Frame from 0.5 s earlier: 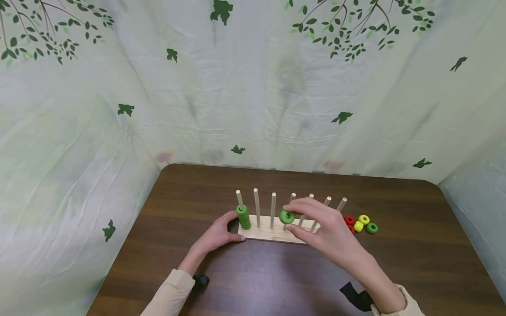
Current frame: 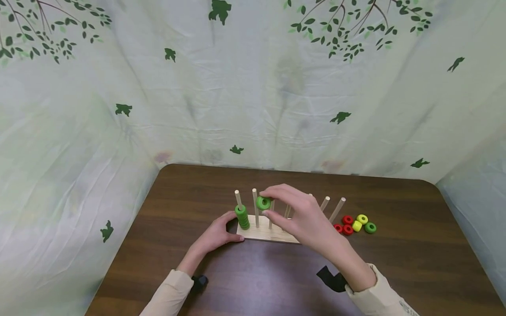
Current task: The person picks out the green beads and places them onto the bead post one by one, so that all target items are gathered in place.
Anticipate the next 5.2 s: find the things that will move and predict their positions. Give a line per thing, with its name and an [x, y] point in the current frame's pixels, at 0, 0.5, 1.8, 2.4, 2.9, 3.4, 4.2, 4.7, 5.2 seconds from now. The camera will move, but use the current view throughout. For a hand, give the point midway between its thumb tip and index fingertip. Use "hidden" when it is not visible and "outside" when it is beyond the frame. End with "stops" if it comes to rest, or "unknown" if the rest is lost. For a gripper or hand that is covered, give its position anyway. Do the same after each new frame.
green ring bead: [263, 203] [246, 191] [240, 206] stops
right hand: [255, 206] [237, 194] [230, 193] [240, 226] [261, 242] [293, 249] [350, 239] [363, 230] [362, 227]

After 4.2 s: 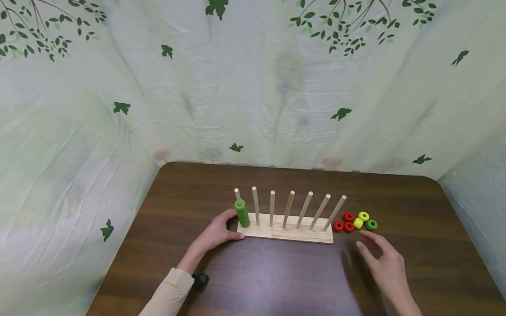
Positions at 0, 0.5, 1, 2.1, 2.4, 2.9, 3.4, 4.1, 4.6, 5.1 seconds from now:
green ring bead: [372, 225] [372, 225] [371, 225] [369, 231] [362, 234] [345, 233] [325, 230] [298, 228] [278, 218] [263, 203]
right hand: [351, 237] [365, 227] [363, 224] [361, 229] [354, 233] [337, 235] [318, 234] [292, 231] [273, 223] [256, 206]

